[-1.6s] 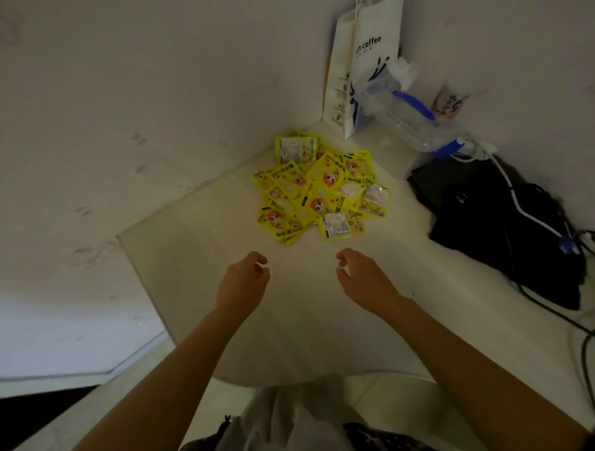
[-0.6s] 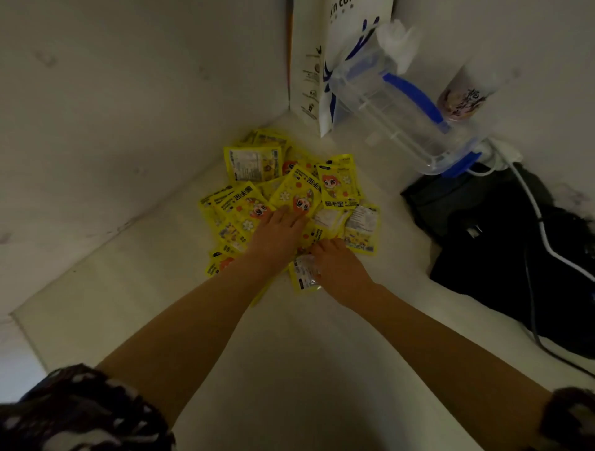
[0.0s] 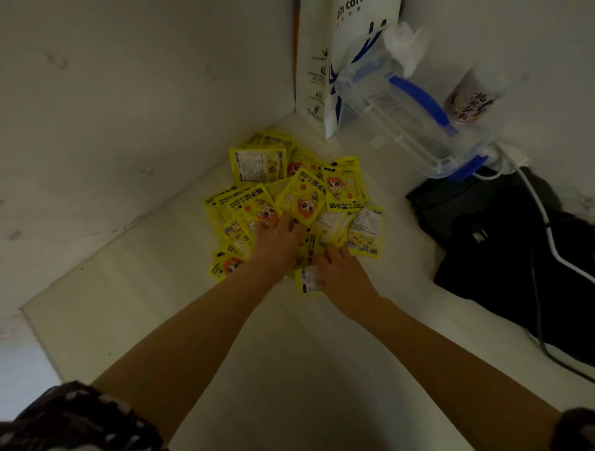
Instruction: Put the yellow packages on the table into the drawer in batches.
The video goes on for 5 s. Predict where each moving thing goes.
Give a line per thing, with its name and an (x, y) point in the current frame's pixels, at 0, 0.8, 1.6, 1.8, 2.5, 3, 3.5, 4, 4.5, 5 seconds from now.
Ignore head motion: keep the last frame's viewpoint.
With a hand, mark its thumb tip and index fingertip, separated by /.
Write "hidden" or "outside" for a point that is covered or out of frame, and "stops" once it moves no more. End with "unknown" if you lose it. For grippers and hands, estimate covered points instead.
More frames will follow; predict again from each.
bunch of yellow snack packets: (296, 244) (243, 228) (251, 216) (252, 213) (234, 216) (230, 270) (252, 282) (268, 267) (258, 268) (248, 301)
bunch of yellow snack packets: (311, 279) (346, 201) (345, 193) (344, 191) (345, 180) (334, 201) (322, 205) (314, 201) (325, 206) (344, 269)
left hand: (295, 252)/(300, 222) (250, 222)/(242, 219) (264, 205)/(246, 210) (260, 206)/(250, 206) (243, 207)/(221, 205) (237, 269)/(229, 263) (259, 282)/(252, 272) (272, 264)/(266, 257) (264, 264)/(255, 256) (253, 301)/(249, 289)
right hand: (332, 291)/(325, 274) (342, 195)/(356, 191) (337, 187)/(359, 179) (339, 188)/(358, 178) (342, 180)/(362, 161) (332, 194)/(334, 191) (318, 196)/(327, 192) (311, 195)/(317, 192) (324, 199)/(329, 192) (346, 261)/(348, 250)

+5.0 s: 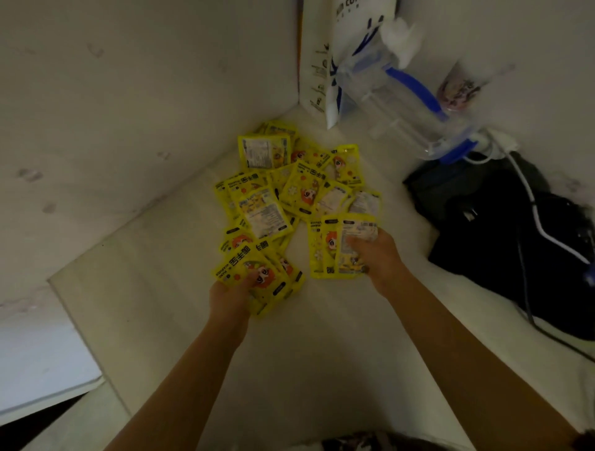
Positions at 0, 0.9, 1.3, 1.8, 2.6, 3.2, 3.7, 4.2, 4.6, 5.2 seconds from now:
bunch of yellow snack packets: (255, 274) (285, 395) outside outside outside outside outside outside outside outside
bunch of yellow snack packets: (343, 245) outside outside outside outside outside outside outside outside outside
left hand: (259, 272)/(255, 262) (287, 396)/(291, 377) outside outside outside outside outside outside outside outside
right hand: (345, 238)/(347, 229) outside outside outside outside outside outside outside outside outside

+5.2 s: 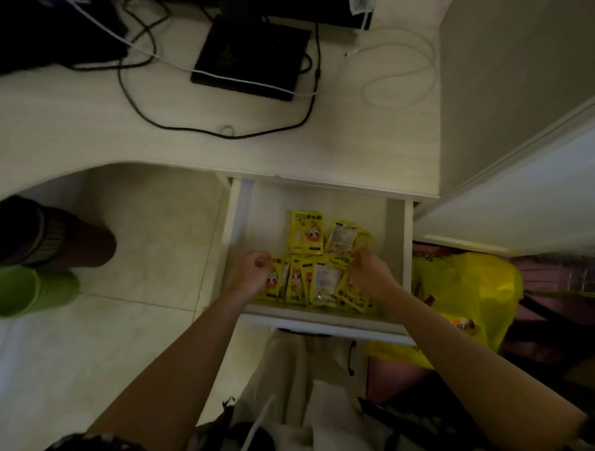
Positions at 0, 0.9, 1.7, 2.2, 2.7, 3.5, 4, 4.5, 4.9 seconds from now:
left hand: (270, 261)/(269, 253) (69, 379)/(74, 367) outside outside outside outside outside outside outside
right hand: (352, 264)/(351, 254) (125, 323)/(128, 308) outside outside outside outside outside outside outside

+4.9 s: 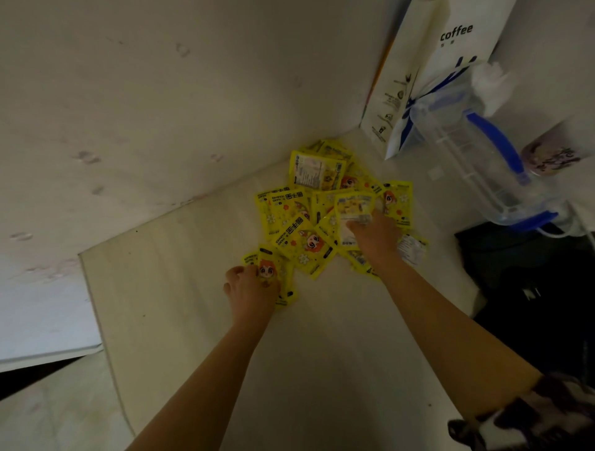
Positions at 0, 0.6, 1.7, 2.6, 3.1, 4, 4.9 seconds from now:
bunch of yellow snack packets: (272, 274) (280, 271) (288, 261) (303, 252) (285, 274) (270, 385) outside
bunch of yellow snack packets: (355, 219) (333, 217) (384, 234) (358, 214) (376, 232) outside outside
left hand: (276, 282)/(261, 275) (279, 278)/(269, 270) (300, 271)/(285, 259) (311, 258)/(302, 251) (291, 281)/(282, 270) (269, 396)/(270, 377) outside
right hand: (346, 221)/(371, 213) (338, 223)/(347, 209) (374, 232)/(393, 226) (352, 216)/(365, 202) (375, 235)/(383, 223) outside outside

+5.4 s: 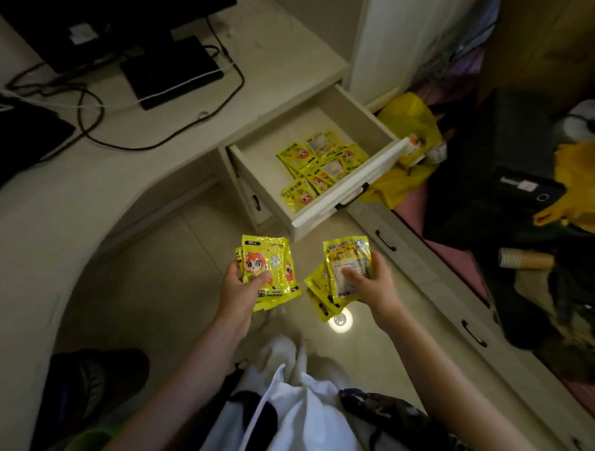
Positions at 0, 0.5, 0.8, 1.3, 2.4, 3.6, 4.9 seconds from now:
bunch of yellow snack packets: (268, 270) (284, 185) (288, 161) (301, 157) (274, 165) (286, 155) hidden
bunch of yellow snack packets: (344, 272) (355, 173) (345, 140) (336, 123) (289, 151) (301, 133) hidden
left hand: (271, 275)/(259, 262) (285, 195)/(275, 187) (289, 174)/(279, 168) (303, 169)/(289, 172) (275, 178)/(268, 178) (290, 226)/(280, 228) (38, 424)/(30, 425)
right hand: (344, 271)/(354, 257) (354, 174)/(361, 164) (345, 142)/(354, 132) (336, 128)/(332, 120) (299, 152)/(289, 144) (306, 179)/(298, 182) (52, 341)/(47, 339)

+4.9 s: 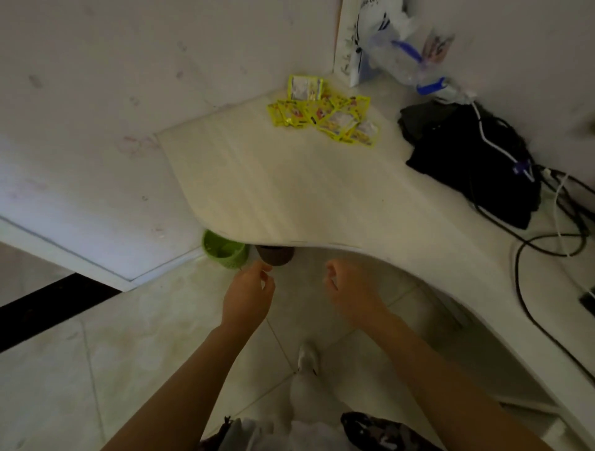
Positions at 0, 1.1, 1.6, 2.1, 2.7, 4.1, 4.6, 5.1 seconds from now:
bunch of yellow snack packets: (290, 113) (290, 113) (291, 115) (292, 122) (285, 118) (284, 117) (276, 127) (285, 127)
bunch of yellow snack packets: (340, 123) (340, 123) (337, 123) (337, 129) (345, 128) (351, 128) (361, 140) (357, 142)
left hand: (269, 274)/(269, 265) (269, 135)/(270, 135) (283, 110)/(278, 113) (291, 110)/(284, 112) (279, 108)/(277, 104) (290, 105)/(276, 101) (278, 116)/(269, 116) (290, 112)/(282, 113)
right hand: (327, 274)/(327, 264) (325, 135)/(327, 136) (341, 116)/(350, 118) (328, 119)/(358, 117) (341, 119)/(362, 113) (348, 118)/(356, 121) (360, 130)/(370, 138) (359, 131)/(370, 135)

